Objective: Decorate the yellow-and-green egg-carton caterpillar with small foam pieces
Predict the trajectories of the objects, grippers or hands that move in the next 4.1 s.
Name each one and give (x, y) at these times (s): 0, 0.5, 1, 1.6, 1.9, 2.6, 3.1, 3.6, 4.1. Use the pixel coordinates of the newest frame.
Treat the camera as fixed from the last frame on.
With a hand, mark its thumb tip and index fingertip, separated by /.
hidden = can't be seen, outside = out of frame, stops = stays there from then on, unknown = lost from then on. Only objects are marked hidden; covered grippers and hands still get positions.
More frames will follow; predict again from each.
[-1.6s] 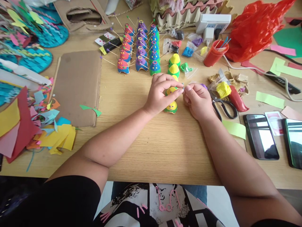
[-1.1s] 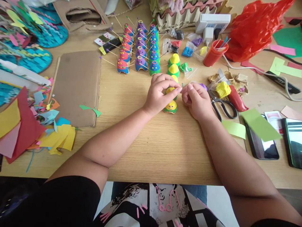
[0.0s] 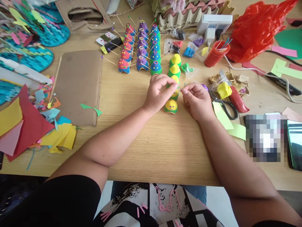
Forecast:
tiny purple foam clay piece: (181, 90) (180, 91) (174, 96) (180, 90) (180, 89) hidden hidden (183, 91) (179, 91)
left hand: (179, 82)/(175, 86) (176, 82)/(174, 86) (173, 78)/(173, 84) (181, 88)/(178, 89) (181, 87)/(178, 88) (171, 76)/(170, 81) (174, 78)/(172, 84) (185, 90)/(181, 89) (181, 85)/(177, 86)
right hand: (182, 89)/(184, 92) (181, 89)/(183, 93) (173, 96)/(176, 97) (181, 90)/(183, 93) (185, 86)/(181, 92) (183, 101)/(182, 99) (180, 101)/(181, 101) (181, 91)/(183, 93) (178, 92)/(178, 90)

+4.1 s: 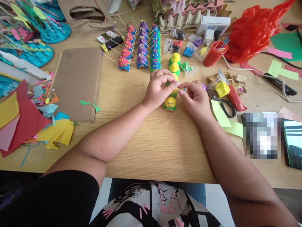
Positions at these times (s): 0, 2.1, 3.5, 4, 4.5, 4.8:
left hand: (180, 82)/(176, 83) outside (174, 84)/(173, 83) (174, 84)/(171, 85) (175, 84)/(173, 86) (163, 77)/(165, 76)
right hand: (178, 88)/(178, 88) (179, 89)/(179, 93) (176, 87)/(173, 89) (174, 88)/(172, 88) (175, 85)/(175, 91) (177, 82)/(178, 89)

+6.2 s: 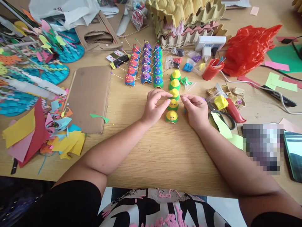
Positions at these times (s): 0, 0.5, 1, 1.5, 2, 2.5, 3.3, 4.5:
left hand: (170, 99)/(171, 98) (170, 99)/(171, 98) (170, 99)/(171, 98) (170, 99)/(171, 98) (173, 101)/(174, 99) (177, 105)/(176, 101) (175, 102)/(173, 102) (174, 101)/(172, 101)
right hand: (181, 97)/(180, 98) (186, 95)/(183, 104) (182, 97)/(178, 102) (182, 96)/(178, 104) (182, 97)/(178, 107) (180, 98)/(179, 110) (177, 102)/(177, 104) (176, 102)/(176, 105)

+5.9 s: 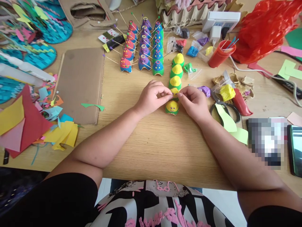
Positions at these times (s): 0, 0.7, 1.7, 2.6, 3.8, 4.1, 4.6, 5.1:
right hand: (172, 92)/(180, 99) (173, 98)/(181, 93) (172, 98)/(180, 94) (172, 98)/(180, 94) (172, 99)/(179, 94) (173, 98)/(179, 93) (170, 97)/(181, 93) (171, 95)/(181, 93)

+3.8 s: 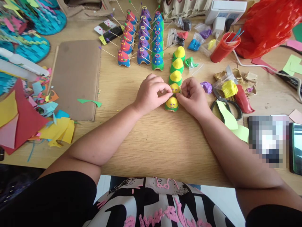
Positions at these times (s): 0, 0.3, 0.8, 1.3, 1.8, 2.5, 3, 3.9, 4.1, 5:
left hand: (172, 91)/(168, 93) (172, 91)/(168, 93) (171, 91)/(169, 93) (169, 88)/(167, 90) (171, 92)/(166, 87) (172, 90)/(165, 87) (174, 92)/(167, 85) (170, 82)/(165, 83) (171, 79)/(166, 81) (169, 82)/(171, 77)
right hand: (172, 95)/(180, 90) (173, 94)/(179, 89) (170, 93)/(181, 88) (171, 91)/(181, 89) (172, 92)/(179, 84) (171, 97)/(179, 85) (176, 93)/(176, 84) (186, 82)/(185, 79) (191, 81)/(196, 73) (199, 75)/(192, 73)

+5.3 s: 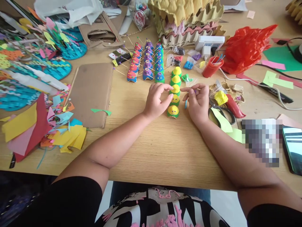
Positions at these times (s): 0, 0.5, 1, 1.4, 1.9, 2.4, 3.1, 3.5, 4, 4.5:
yellow-and-green egg-carton caterpillar: (176, 91) (176, 91) (176, 91) (176, 91) (176, 91) (176, 91) (176, 91) (176, 91) (175, 95) (175, 103)
left hand: (171, 94)/(172, 90) (172, 94)/(173, 91) (173, 96)/(175, 94) (180, 100)/(179, 96) (180, 100)/(179, 99) (171, 92)/(172, 86) (170, 91)/(173, 88) (169, 89)/(171, 85) stops
right hand: (189, 88)/(191, 89) (193, 87)/(191, 97) (189, 89)/(187, 102) (186, 92)/(186, 107) (186, 96)/(180, 104) (186, 92)/(186, 95) (183, 92)/(181, 96) (179, 93)/(180, 98) (181, 92)/(181, 95) (180, 93)/(182, 97)

